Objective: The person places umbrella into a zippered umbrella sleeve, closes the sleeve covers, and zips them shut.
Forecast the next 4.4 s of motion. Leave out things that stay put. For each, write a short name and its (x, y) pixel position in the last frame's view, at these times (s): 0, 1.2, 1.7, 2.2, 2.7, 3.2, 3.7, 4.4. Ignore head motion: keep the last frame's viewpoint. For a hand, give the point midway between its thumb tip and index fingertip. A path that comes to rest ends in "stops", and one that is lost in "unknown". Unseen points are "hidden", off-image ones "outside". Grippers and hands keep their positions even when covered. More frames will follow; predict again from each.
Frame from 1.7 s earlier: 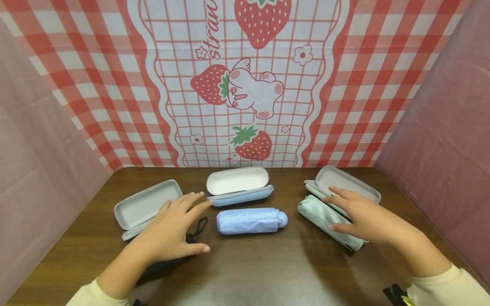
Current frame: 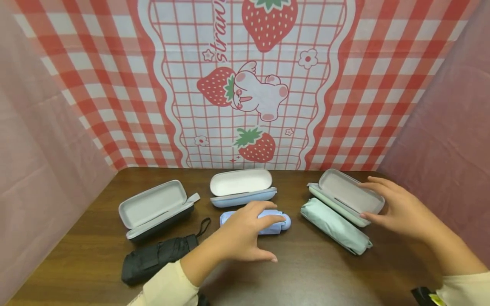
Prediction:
mint green folded umbrella: (335, 226) (335, 226) (339, 228) (339, 229) (334, 237) (339, 224) (340, 217) (341, 215)
left hand: (286, 238) (330, 223) (332, 222) (334, 224) (330, 234) (334, 225) (338, 215) (335, 210)
right hand: (363, 201) (375, 194) (373, 196) (377, 196) (380, 195) (379, 197) stops

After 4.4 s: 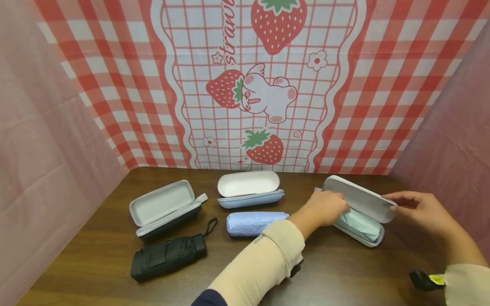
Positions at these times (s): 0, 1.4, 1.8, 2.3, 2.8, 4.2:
left hand: (344, 213) (330, 203) (322, 199) (329, 189) (331, 198) (326, 206)
right hand: (388, 203) (388, 200) (391, 205) (384, 220) (383, 217) (378, 220)

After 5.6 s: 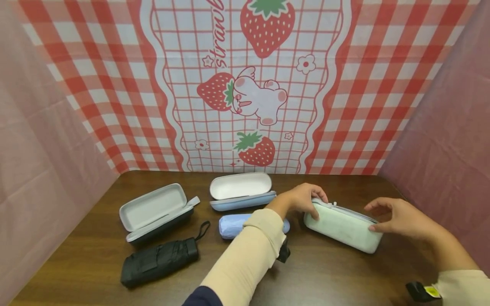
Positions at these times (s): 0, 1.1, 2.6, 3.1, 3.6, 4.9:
mint green zippered case: (343, 226) (344, 226) (343, 225) (343, 224) (342, 221) (337, 216)
left hand: (325, 211) (323, 211) (322, 211) (322, 210) (324, 208) (340, 216)
right hand: (369, 219) (337, 205) unknown

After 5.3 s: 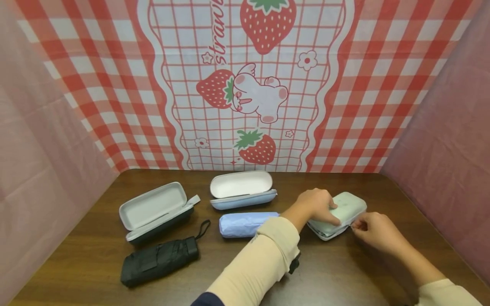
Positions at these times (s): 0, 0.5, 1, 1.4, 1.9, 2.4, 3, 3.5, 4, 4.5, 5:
left hand: (343, 215) (343, 215) (338, 221) (344, 225) (346, 224) (349, 225) (342, 222) (337, 218) (339, 216) (339, 216) (332, 216)
right hand: (357, 229) (351, 236) (360, 231) (361, 229) (369, 238) (364, 249) (369, 245) (375, 235) (374, 237) (367, 235) (369, 234)

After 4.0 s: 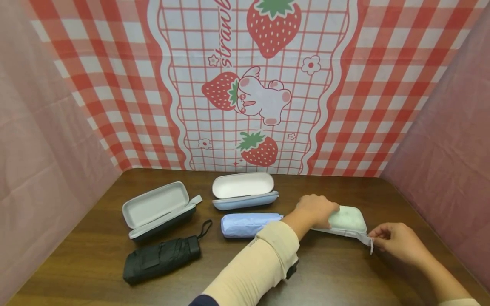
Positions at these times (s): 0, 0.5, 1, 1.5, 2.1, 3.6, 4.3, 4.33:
left hand: (339, 219) (339, 218) (333, 218) (327, 217) (324, 219) (280, 213) (239, 193) (238, 192)
right hand: (374, 239) (367, 237) (370, 236) (374, 233) (367, 229) (305, 222) (282, 226) (281, 226)

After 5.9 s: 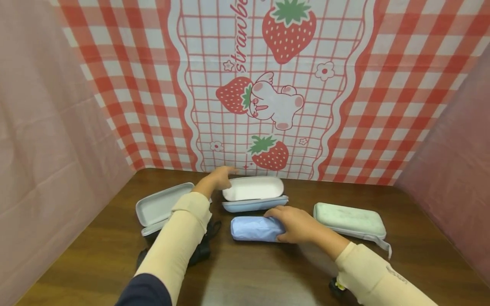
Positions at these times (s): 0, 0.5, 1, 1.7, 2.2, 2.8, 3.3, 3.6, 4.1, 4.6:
light blue folded umbrella: (264, 229) (265, 229) (268, 234) (279, 214) (269, 203) (263, 210) (264, 210) (264, 210) (264, 210) hidden
light blue zippered case: (254, 194) (255, 195) (255, 195) (259, 198) (263, 197) (263, 200) (264, 200) (264, 201) (265, 204) (264, 210)
left hand: (238, 178) (235, 182) (237, 181) (240, 182) (243, 180) (243, 179) (243, 182) (245, 184) (250, 198) (253, 206)
right hand: (275, 227) (274, 227) (280, 232) (290, 211) (279, 202) (274, 208) (291, 199) (303, 185) (293, 193) (290, 207)

